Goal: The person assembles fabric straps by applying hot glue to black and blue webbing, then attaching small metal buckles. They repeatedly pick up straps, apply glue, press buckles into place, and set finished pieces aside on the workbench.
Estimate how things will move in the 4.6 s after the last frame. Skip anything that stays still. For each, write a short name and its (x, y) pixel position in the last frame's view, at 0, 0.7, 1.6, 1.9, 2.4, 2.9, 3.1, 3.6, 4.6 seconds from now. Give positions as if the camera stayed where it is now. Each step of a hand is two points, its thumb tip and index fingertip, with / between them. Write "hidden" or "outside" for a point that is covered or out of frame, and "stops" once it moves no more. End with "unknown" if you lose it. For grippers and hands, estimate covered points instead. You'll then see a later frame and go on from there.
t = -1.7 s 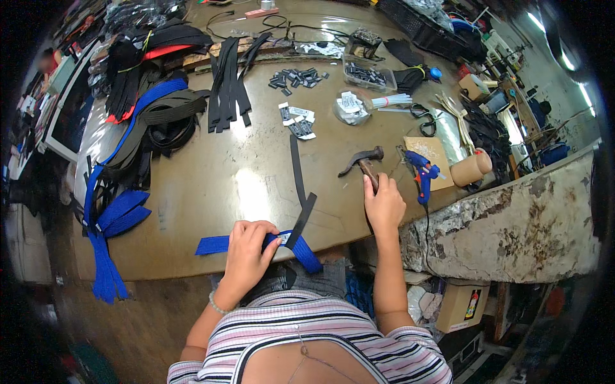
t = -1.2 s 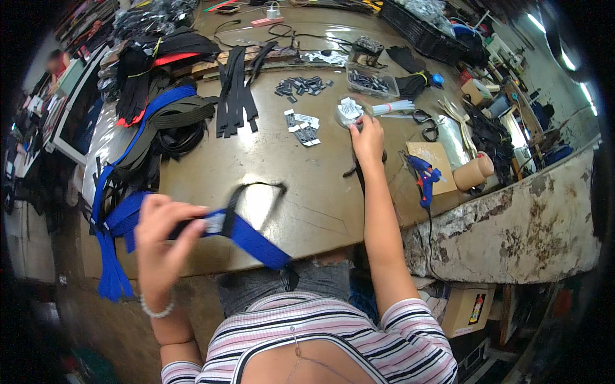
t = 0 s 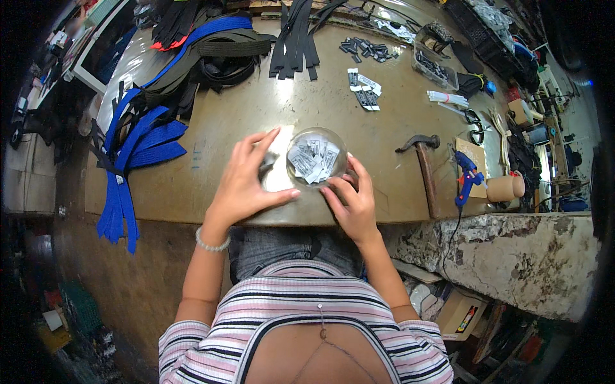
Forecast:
round clear container of labels: (315, 157) (314, 170) (307, 159) stops
wooden drawer: hidden hidden hidden hidden hidden (390, 235) (385, 249) (396, 251) (391, 249)
small bunch of white labels: (268, 160) hidden (266, 149) (244, 155) (216, 102) (199, 109) (197, 107) hidden hidden
left hand: (290, 190)/(275, 133) (303, 199)/(302, 144) (308, 193)/(289, 134) (231, 135)/(242, 123) (197, 86)/(222, 86) (192, 89)/(200, 98) (196, 89)/(199, 98) stops
right hand: (325, 190)/(329, 180) (313, 190)/(313, 182) (404, 228)/(399, 221) (403, 208)/(390, 195) (401, 210)/(390, 196) (396, 234)/(387, 223) (388, 254)/(381, 244) (432, 260)/(431, 255) (431, 253)/(427, 249)

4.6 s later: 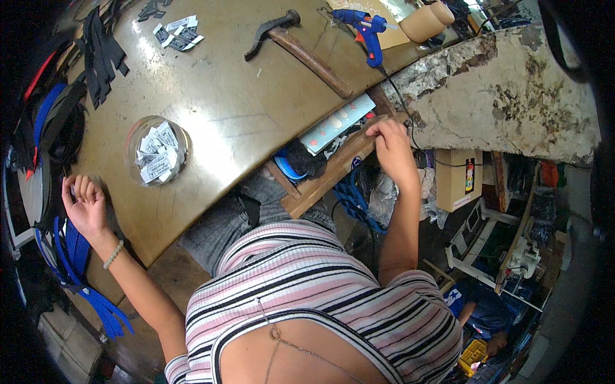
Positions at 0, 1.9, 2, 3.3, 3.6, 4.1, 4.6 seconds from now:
round clear container of labels: (159, 152) (146, 136) (144, 136) (135, 133) stops
white printed label: (182, 23) (187, 22) (189, 21) (204, 11) (201, 11) (199, 5) (194, 3)
left hand: (65, 181)/(69, 186) (168, 168)/(118, 120) (167, 167)/(116, 120) (70, 173)/(73, 173) (69, 178)/(73, 179) stops
right hand: (379, 134)/(373, 132) (201, 17)/(204, 9) (201, 18)/(205, 11) (221, 2)/outside (218, 5)/(216, 2) (213, 3)/outside (205, 23)/(208, 18)

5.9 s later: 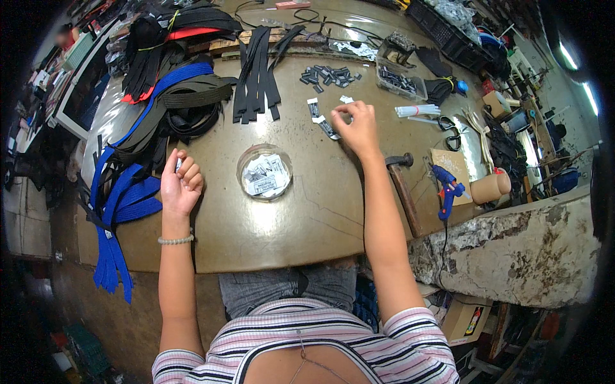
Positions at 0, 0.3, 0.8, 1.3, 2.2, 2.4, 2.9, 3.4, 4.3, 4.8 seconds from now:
narrow black webbing strip: hidden hidden hidden hidden hidden (275, 92) (275, 168) (296, 186) (280, 182) (283, 185)
small bunch of white labels: (178, 164) (177, 166) (176, 165) (177, 165) (184, 162) (186, 160) (265, 230) (269, 271) (261, 247) (253, 226)
black and white label: (327, 128) (331, 128) (361, 112) (361, 112) hidden hidden hidden hidden hidden hidden
left hand: (174, 150)/(179, 156) (174, 150)/(177, 156) (172, 150)/(175, 157) (173, 149)/(177, 157) (181, 146)/(184, 153) (184, 145)/(187, 153) (279, 224)/(281, 226) (290, 269)/(278, 267) (286, 258)/(284, 240) (285, 248)/(279, 222)
right hand: (334, 118)/(339, 112) (332, 122)/(338, 119) (315, 121)/(322, 119) (312, 115)/(317, 107) (283, 118)/(293, 110) (273, 119)/(283, 119) (288, 236)/(281, 239) (285, 202)/(284, 203) (290, 120)/(296, 117) (447, 186)/(466, 180)

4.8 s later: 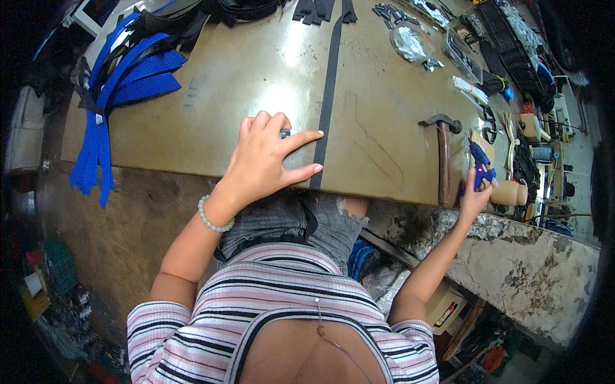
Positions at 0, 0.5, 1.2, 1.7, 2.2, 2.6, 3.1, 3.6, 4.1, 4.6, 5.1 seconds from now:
blue hot glue gun: (480, 167) (456, 138) (381, 101) (442, 97) (479, 151) stops
narrow black webbing strip: (328, 101) (329, 101) (331, 96) (331, 96) (334, 83) stops
blue webbing strap: outside outside outside outside outside outside outside outside (370, 93) (327, 100) (330, 102)
small bunch of white labels: (284, 133) (287, 134) (289, 139) (291, 143) outside outside outside outside (327, 77) (301, 98) (307, 111)
left hand: (314, 169)/(317, 136) (314, 170)/(320, 136) (315, 174)/(320, 137) (312, 161)/(314, 119) outside outside outside outside (363, 89)/(353, 79) (314, 99)/(308, 92) (304, 112)/(323, 101)
right hand: (475, 171)/(490, 175) (452, 149)/(463, 137) (379, 115)/(393, 92) (442, 118)/(452, 103) (475, 193)/(478, 198) (475, 214)/(475, 213) (496, 181)/(498, 169) (466, 169)/(471, 156) (373, 91)/(378, 83) (333, 100)/(336, 95) (337, 107)/(349, 105)

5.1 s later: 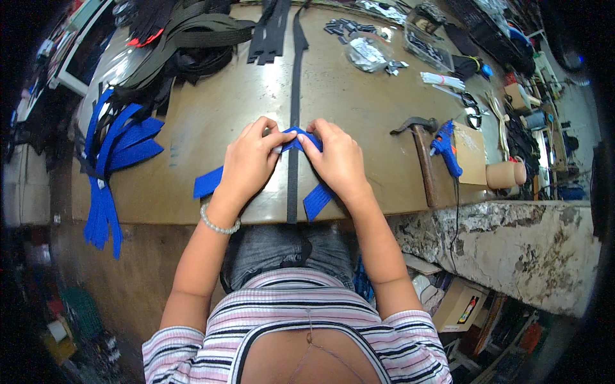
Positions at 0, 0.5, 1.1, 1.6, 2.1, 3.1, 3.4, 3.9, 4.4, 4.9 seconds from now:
blue hot glue gun: (445, 144) (446, 143) (448, 135) (337, 112) (333, 133) (473, 162) stops
small bunch of white labels: (278, 149) (275, 151) (275, 148) (277, 147) (277, 146) (275, 156) (268, 153) (269, 172) (265, 194) (246, 175)
small folded black tag: hidden hidden hidden hidden hidden hidden hidden (305, 162) (298, 188) (284, 165)
left hand: (276, 150)/(290, 136) (281, 146)/(287, 135) (283, 145)/(281, 139) (284, 144)/(283, 137) (284, 143)/(284, 137) (284, 146)/(284, 141) (280, 143)/(279, 137) (295, 157)/(295, 149) (295, 192)/(290, 183) (277, 169)/(273, 170)
right hand: (305, 139)/(317, 133) (446, 159)/(458, 146) (454, 141)/(458, 131) (337, 119)/(349, 116) (338, 140)/(346, 129) (356, 45)/(362, 43) (327, 51)/(329, 47) (309, 163)/(296, 166) (301, 187)/(301, 164) (323, 155)/(322, 146)

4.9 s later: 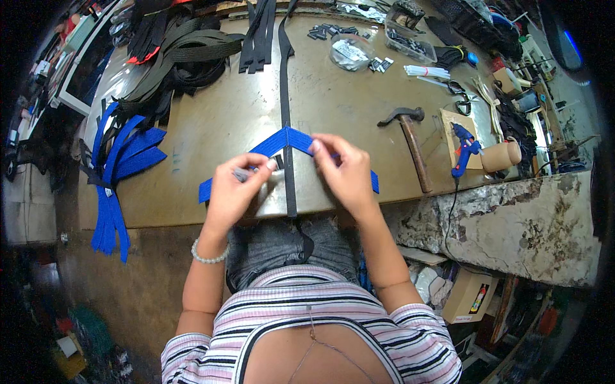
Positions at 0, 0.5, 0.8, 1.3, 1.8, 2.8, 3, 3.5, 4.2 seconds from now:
hammer with wooden handle: (411, 142) (411, 142) (411, 142) (411, 142) (411, 142) (411, 142) (411, 142) (411, 124) (338, 157)
narrow black webbing strip: (285, 120) (279, 146) (279, 145) (282, 136) (281, 132) (280, 131) (281, 130) (285, 120) (280, 116)
blue webbing strap: (287, 136) (281, 165) (282, 165) (281, 168) (282, 166) (283, 169) (283, 166) (286, 162) (285, 161)
small bunch of white labels: (243, 174) (256, 168) (254, 173) (260, 178) (263, 178) (260, 185) (257, 188) (262, 181) hidden
left hand: (271, 166)/(268, 168) (272, 169)/(263, 166) (272, 169)/(267, 161) (273, 172)/(273, 164) (279, 172)/(275, 159) (272, 175)/(272, 162) (265, 177)/(263, 169) (268, 173)/(266, 167) (272, 182)/(263, 169)
right hand: (314, 150)/(313, 142) (310, 184)/(310, 174) (304, 236)/(286, 218) (286, 157)/(286, 155) (280, 154)/(284, 150) (298, 196)/(283, 172) (379, 144)/(388, 125) (411, 127)/(410, 120) (344, 170)/(350, 151)

